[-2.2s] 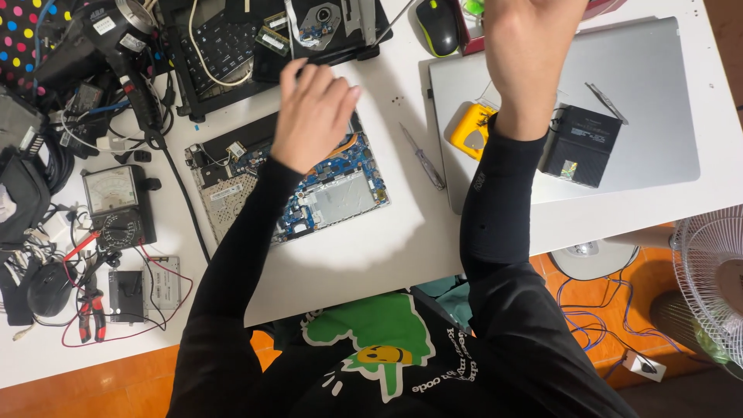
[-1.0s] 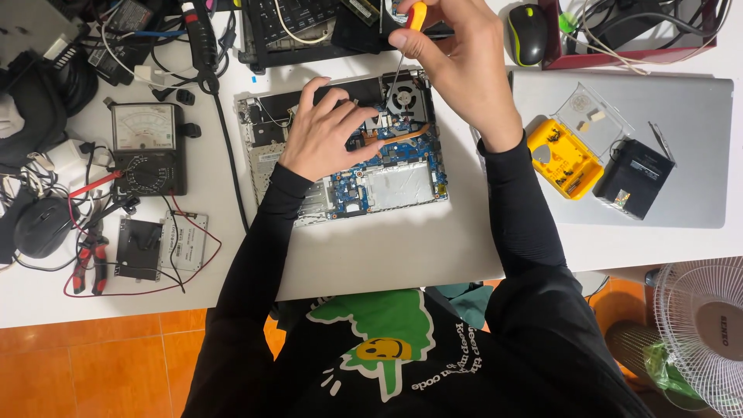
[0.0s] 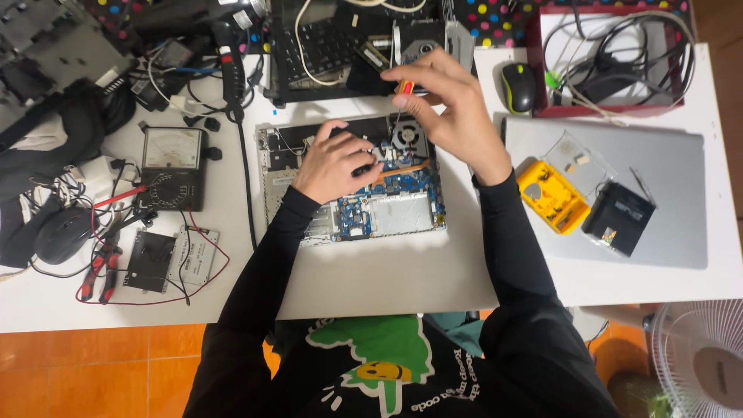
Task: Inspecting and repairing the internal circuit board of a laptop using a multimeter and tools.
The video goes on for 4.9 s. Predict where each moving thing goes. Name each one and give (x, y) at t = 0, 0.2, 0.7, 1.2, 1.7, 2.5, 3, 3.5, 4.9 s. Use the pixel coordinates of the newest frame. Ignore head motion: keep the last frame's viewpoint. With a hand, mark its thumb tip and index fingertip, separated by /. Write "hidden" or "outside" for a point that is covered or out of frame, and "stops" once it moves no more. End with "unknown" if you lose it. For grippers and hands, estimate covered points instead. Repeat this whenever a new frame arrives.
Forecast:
yellow and red handled screwdriver: (402, 99) (402, 102) (402, 125) (405, 125) (396, 124) (396, 132) stops
right hand: (392, 100)/(386, 75) (391, 108)/(387, 89) (397, 122)/(393, 117) (399, 126)/(398, 124) (387, 135)/(389, 121) (388, 135)/(386, 125) stops

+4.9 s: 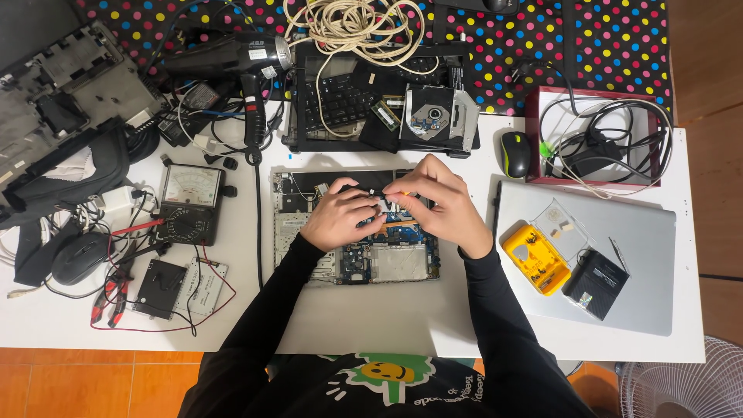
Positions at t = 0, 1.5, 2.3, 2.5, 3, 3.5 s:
yellow and red handled screwdriver: (396, 196) (388, 211) (389, 205) stops
right hand: (391, 200)/(390, 189) (384, 211)/(380, 203) stops

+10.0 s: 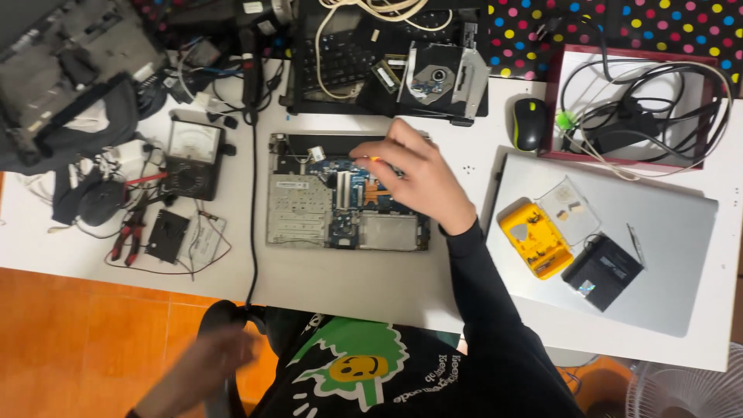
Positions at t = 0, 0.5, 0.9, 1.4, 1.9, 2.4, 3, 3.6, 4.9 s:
yellow and red handled screwdriver: (373, 160) (388, 140) (388, 140) (388, 142) (394, 139) (402, 133) (396, 131) (396, 130) hidden
left hand: (242, 340)/(254, 341) (338, 222)/(344, 195) (334, 263)/(338, 222) outside outside (325, 233)/(322, 227) (385, 184)/(378, 122) (386, 186)/(378, 126) (280, 340)/(292, 326)
right hand: (362, 167)/(357, 156) (372, 148)/(371, 133) (372, 146)/(373, 132) (373, 148)/(373, 132) (377, 143)/(379, 128) (381, 141)/(384, 130) (387, 135)/(380, 115) (393, 135)/(382, 109) (406, 136)/(400, 118)

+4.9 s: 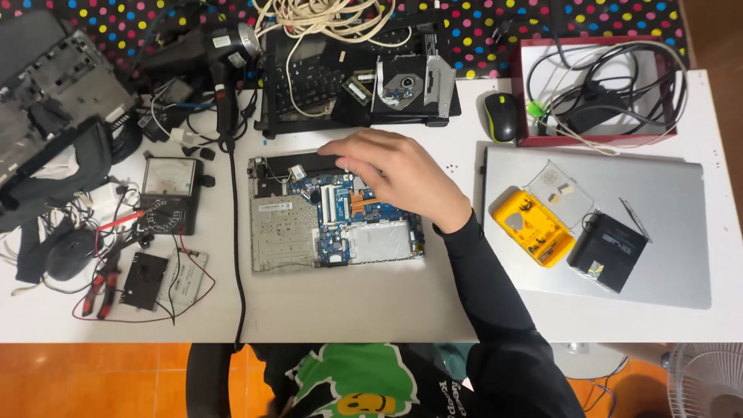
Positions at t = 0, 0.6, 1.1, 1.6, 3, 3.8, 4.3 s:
yellow and red handled screwdriver: hidden (353, 146) (349, 150) (352, 141) (352, 137) (443, 104) hidden
left hand: (266, 410)/(280, 391) (256, 416)/(262, 374) (345, 207)/(333, 159) (346, 215)/(340, 184) (334, 200)/(327, 177) (325, 184)/(315, 183) (418, 170)/(413, 163)
right hand: (339, 163)/(329, 147) (342, 154)/(336, 139) (342, 155)/(326, 130) (343, 149)/(336, 124) (349, 127)/(355, 99) (460, 92)/(476, 78) (707, 117)/(689, 155)

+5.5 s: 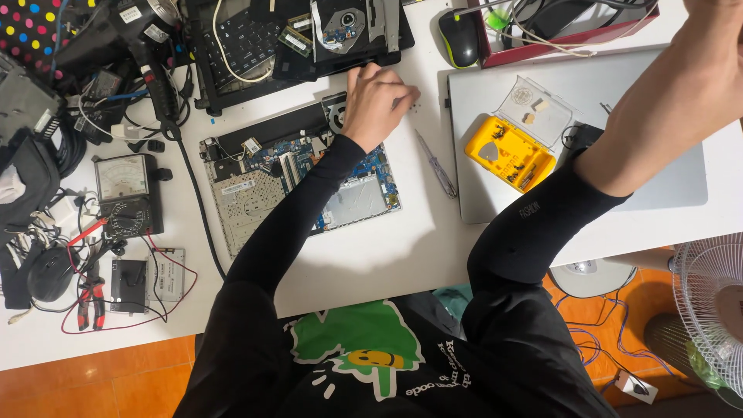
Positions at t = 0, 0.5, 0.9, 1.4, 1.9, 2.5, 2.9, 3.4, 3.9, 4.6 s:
yellow and red handled screwdriver: (493, 5) (484, 98) (478, 167) (417, 191) hidden hidden hidden (403, 201) stops
opened laptop with exposed blue circuit board: (301, 174) (301, 174) (324, 189) (321, 189) (316, 192) stops
left hand: (413, 94)/(415, 93) (265, 130)/(263, 116) (248, 156)/(247, 144) (229, 165)/(230, 150) (219, 168)/(222, 150) (225, 173)/(219, 157) (221, 176)/(223, 168) (274, 195)/(244, 169) (311, 223)/(283, 175) (338, 272)/(327, 198)
right hand: (709, 12)/outside outside (491, 164)/(506, 170) (449, 205)/(447, 196) (387, 141)/(395, 129) (399, 156)/(408, 144) (402, 159)/(410, 158) (399, 160)/(417, 147) (384, 208)/(380, 160) (409, 176)/(427, 179)

